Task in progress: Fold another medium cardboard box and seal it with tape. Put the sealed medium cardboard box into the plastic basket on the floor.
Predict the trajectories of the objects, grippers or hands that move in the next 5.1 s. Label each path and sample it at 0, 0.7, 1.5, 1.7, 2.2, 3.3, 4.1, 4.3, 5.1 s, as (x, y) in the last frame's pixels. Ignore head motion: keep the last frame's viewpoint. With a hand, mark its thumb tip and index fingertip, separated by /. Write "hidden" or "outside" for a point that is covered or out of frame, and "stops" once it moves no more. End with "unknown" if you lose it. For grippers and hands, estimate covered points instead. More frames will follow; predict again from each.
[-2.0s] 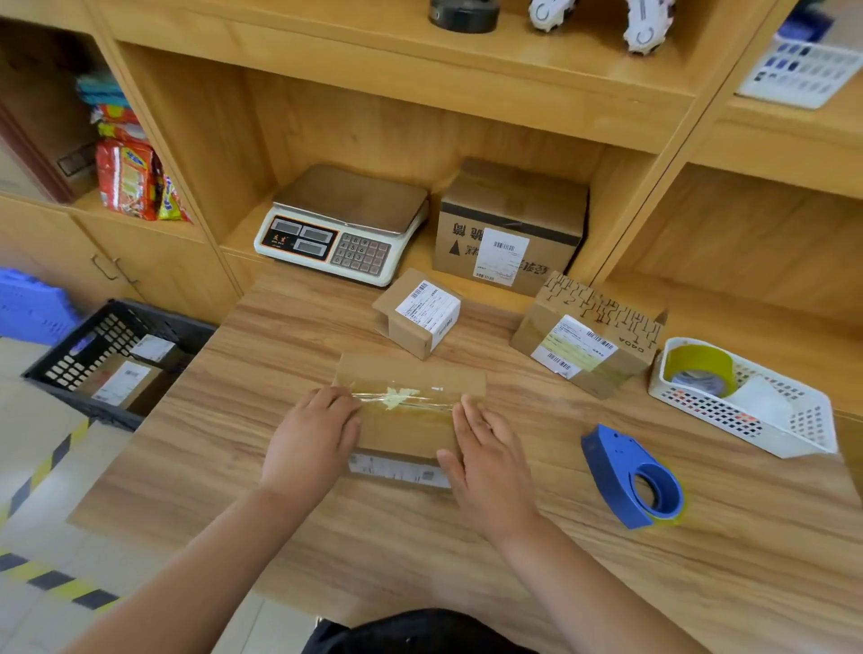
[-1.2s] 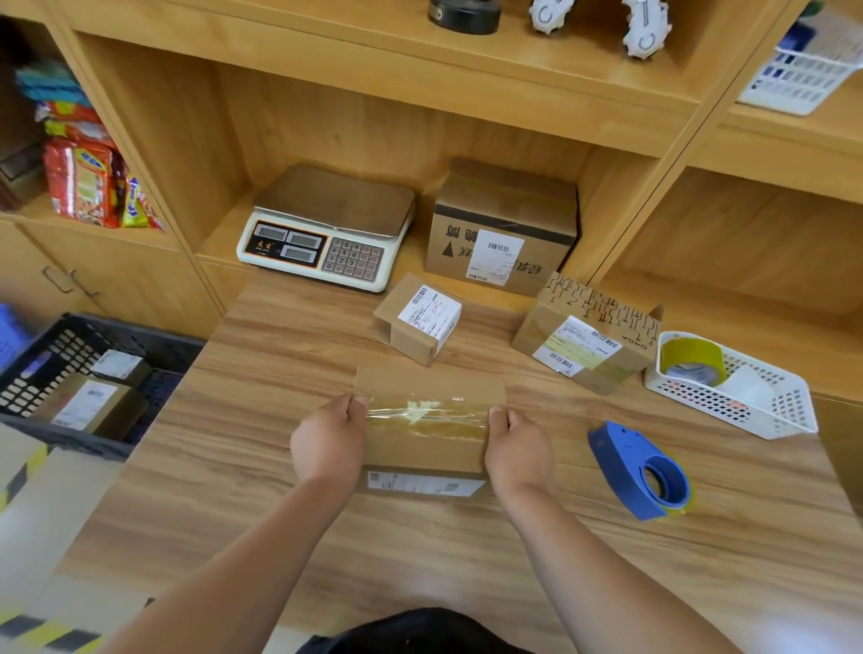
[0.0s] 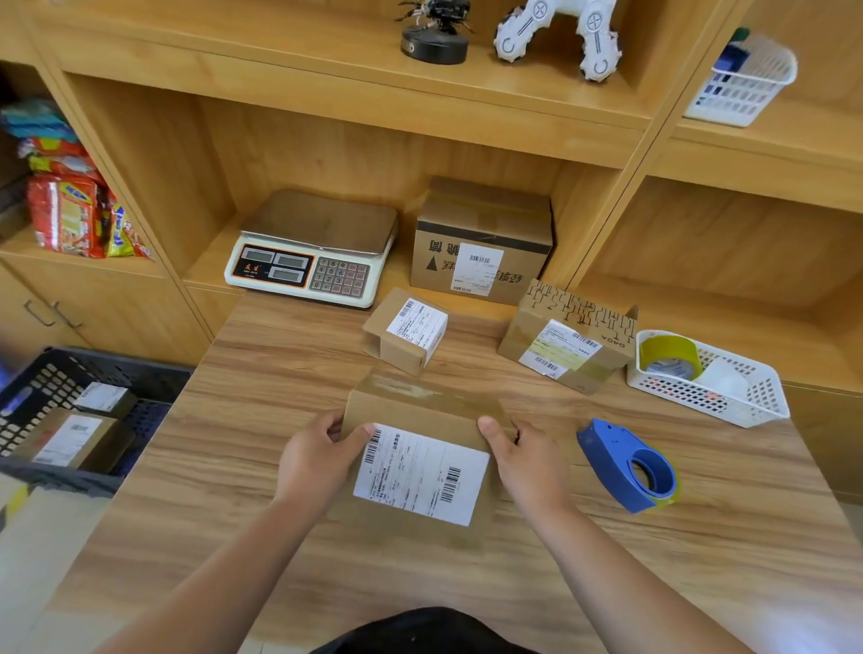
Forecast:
medium plain cardboard box with white label: (423, 456) (422, 424) (336, 477) (251, 515) outside outside outside outside (16, 408)
left hand: (368, 424)/(355, 416) (369, 433)/(366, 412) (268, 530)/(272, 534) (159, 594)/(170, 591) outside outside outside outside outside
right hand: (483, 414)/(496, 440) (477, 445)/(473, 423) (401, 494)/(399, 485) (325, 523)/(326, 516) outside outside outside outside (19, 428)/(38, 421)

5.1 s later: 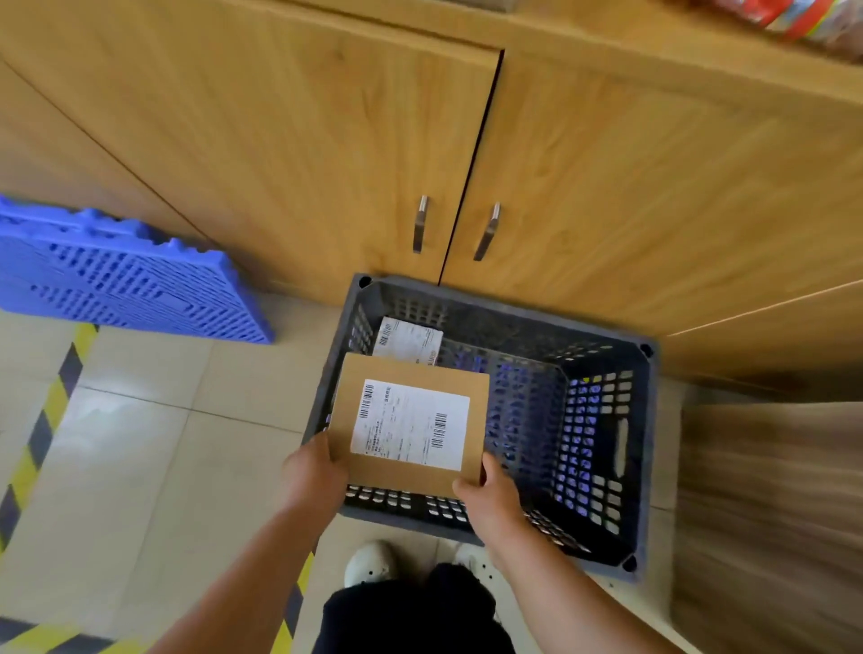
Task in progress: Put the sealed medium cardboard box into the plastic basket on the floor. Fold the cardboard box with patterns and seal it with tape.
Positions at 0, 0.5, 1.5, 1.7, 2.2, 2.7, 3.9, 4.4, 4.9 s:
medium plain cardboard box with white label: (409, 425) (401, 436) (411, 445) (411, 445) (411, 445) (411, 445) hidden hidden hidden
left hand: (328, 461)/(339, 453) (340, 467)/(320, 432) (510, 516)/(493, 453) unknown
right hand: (454, 482)/(458, 454) (445, 492)/(447, 466) (713, 583)/(660, 493) unknown

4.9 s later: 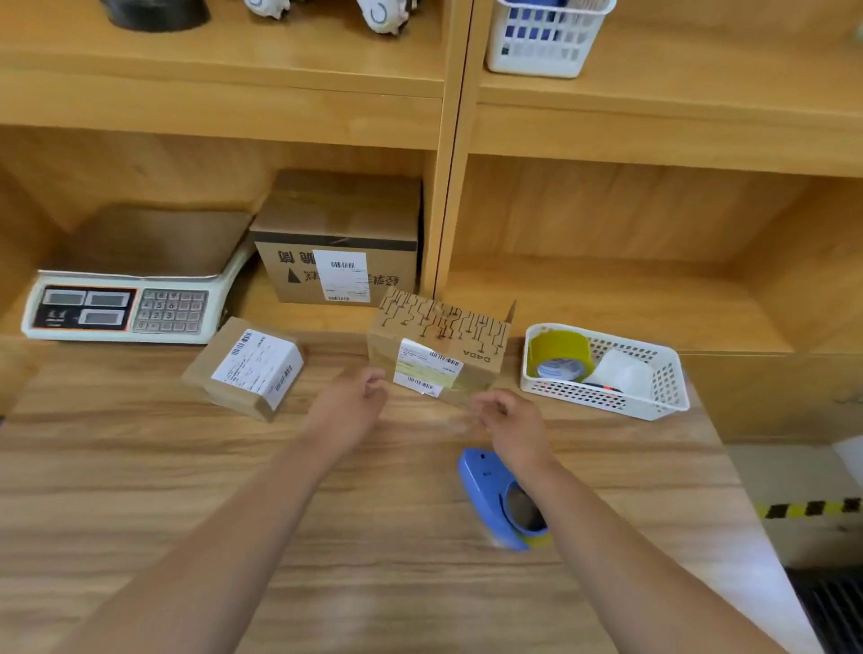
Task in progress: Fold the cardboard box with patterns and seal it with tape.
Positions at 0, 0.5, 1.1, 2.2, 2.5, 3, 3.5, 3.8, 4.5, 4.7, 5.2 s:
cardboard box with black line pattern: (438, 347) (442, 344) (385, 397) (361, 505) (361, 508) (368, 516) (355, 514) (355, 524) (342, 497) (329, 494) (313, 503)
left hand: (382, 383)/(388, 367) (397, 349)/(386, 322) (312, 417)/(310, 379) (263, 565)/(253, 549) (289, 502)/(256, 426) (330, 458)/(303, 447) (316, 434)/(295, 399) (319, 513)/(327, 484) (283, 602)/(316, 521) (276, 594)/(300, 549) (273, 587)/(289, 593)
right hand: (487, 406)/(471, 399) (497, 375)/(489, 358) (441, 426)/(437, 403) (411, 567)/(420, 598) (428, 531)/(440, 496) (455, 526)/(440, 518) (423, 549)/(423, 515) (408, 573)/(419, 549) (400, 516)/(414, 507) (380, 528)/(397, 505) (337, 529)/(333, 532)

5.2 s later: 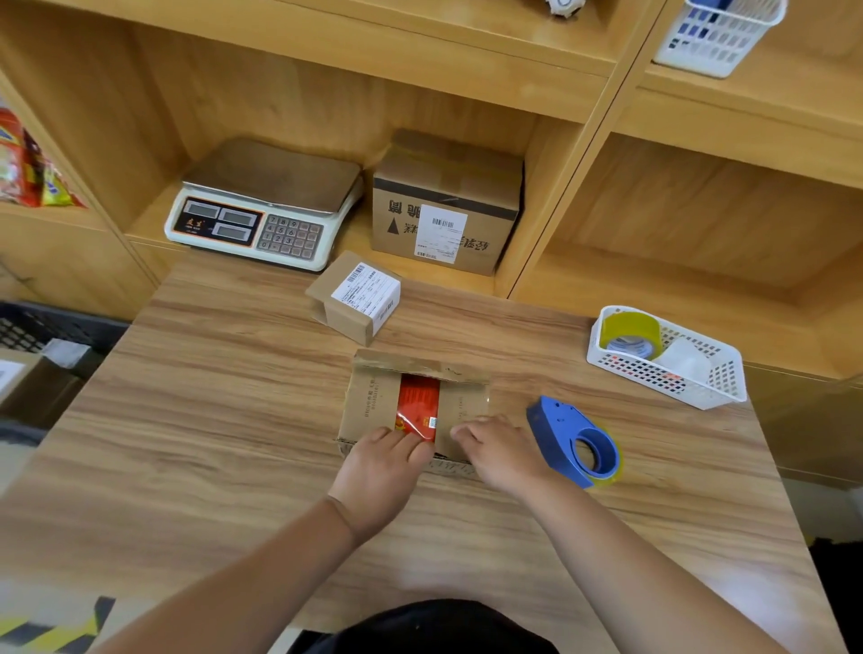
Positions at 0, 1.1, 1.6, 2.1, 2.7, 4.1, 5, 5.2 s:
cardboard box with black line pattern: (415, 413) (423, 408) (422, 406) (425, 386) (425, 400) (431, 414) (440, 408) (446, 414)
left hand: (405, 456)/(419, 462) (381, 400)/(381, 369) (373, 378)/(362, 369) (378, 405)/(343, 336) (389, 416)/(347, 360) (384, 430)/(358, 404) (393, 431)/(369, 351) (399, 434)/(374, 343)
right hand: (457, 423)/(445, 431) (461, 427)/(461, 390) (462, 419)/(476, 382) (495, 377)/(510, 359) (489, 404)/(499, 386) (474, 443)/(491, 429) (497, 434)/(500, 406) (513, 397)/(517, 421)

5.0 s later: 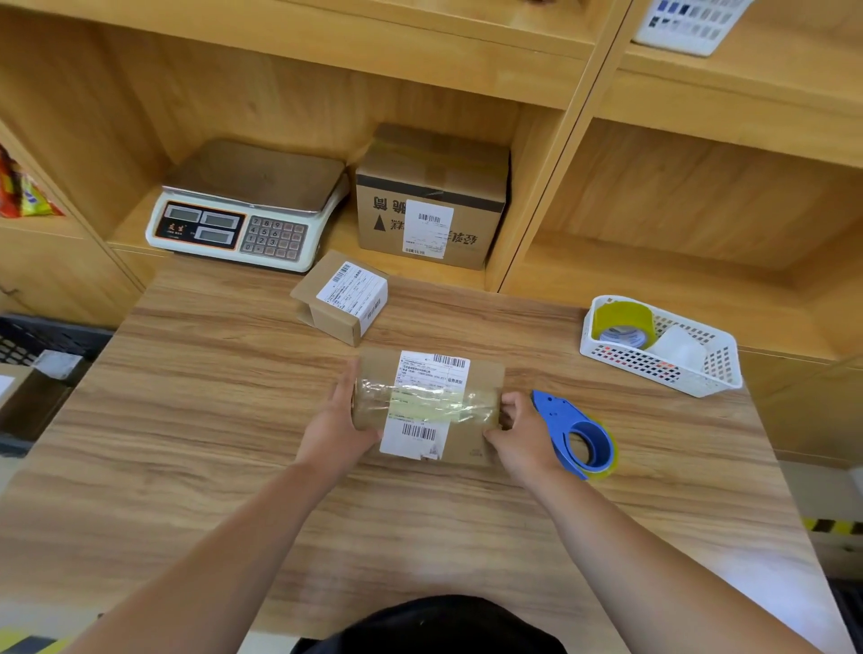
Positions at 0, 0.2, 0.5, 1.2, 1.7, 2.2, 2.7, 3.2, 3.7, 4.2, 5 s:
cardboard box with black line pattern: (427, 407) (433, 414) (431, 421) (435, 405) (438, 397) (439, 425) (436, 418) (433, 415) (434, 414) (436, 431) (439, 427)
left hand: (380, 433)/(352, 352) (386, 436)/(356, 344) (377, 439)/(365, 361) (374, 388)/(356, 362) (383, 400)/(377, 355) (397, 425)/(388, 374) (389, 456)/(373, 398) (414, 451)/(415, 381) (418, 451)/(413, 381) (431, 447)/(407, 412) (438, 364)/(419, 358)
right hand: (487, 431)/(489, 403) (502, 394)/(506, 417) (506, 385)/(501, 412) (493, 414)/(511, 385) (497, 423)/(502, 370) (481, 451)/(491, 404) (481, 463)/(498, 429) (456, 459)/(459, 384) (456, 459)/(472, 381) (482, 430)/(496, 378) (498, 375)/(495, 380)

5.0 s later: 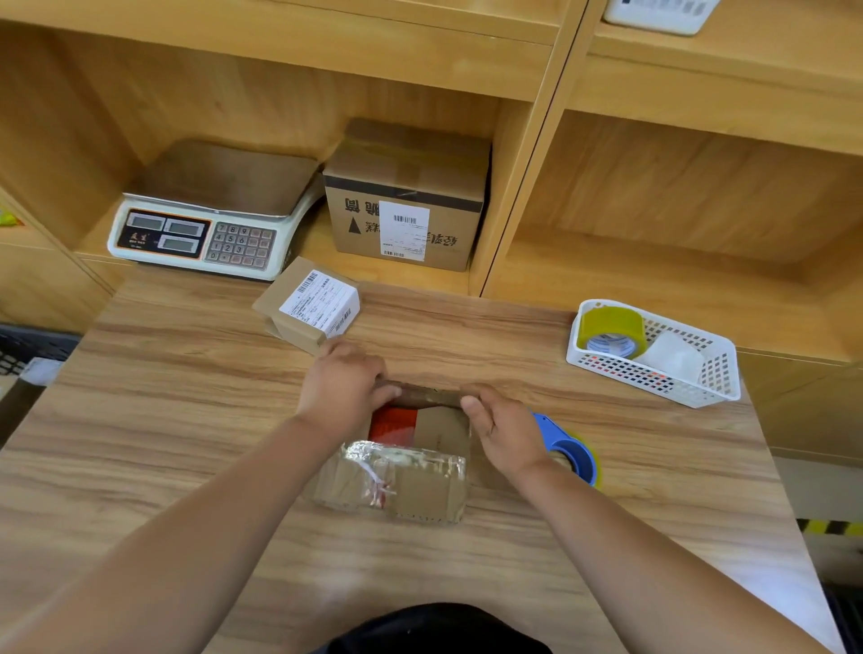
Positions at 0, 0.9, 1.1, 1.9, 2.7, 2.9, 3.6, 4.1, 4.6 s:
cardboard box with black line pattern: (398, 456) (391, 424) (391, 423) (407, 429) (389, 461) (393, 469) (399, 486) (398, 496) (382, 516)
blue tape dispenser with yellow tape: (565, 450) (565, 450) (565, 450) (565, 450) (565, 450) (565, 450) (547, 447) (536, 434) (511, 421)
left hand: (398, 386)/(378, 379) (412, 362)/(377, 350) (419, 358)/(404, 340) (439, 351)/(439, 350) (401, 434)/(393, 374) (403, 441)/(381, 386) (389, 461)/(379, 398) (410, 441)/(390, 382) (451, 412)/(456, 332)
right hand: (462, 398)/(462, 400) (433, 361)/(465, 381) (434, 367)/(459, 381) (442, 371)/(461, 391) (457, 424)/(454, 395) (449, 458)/(454, 403) (528, 475)/(550, 457) (546, 465)/(554, 445) (535, 477)/(535, 450)

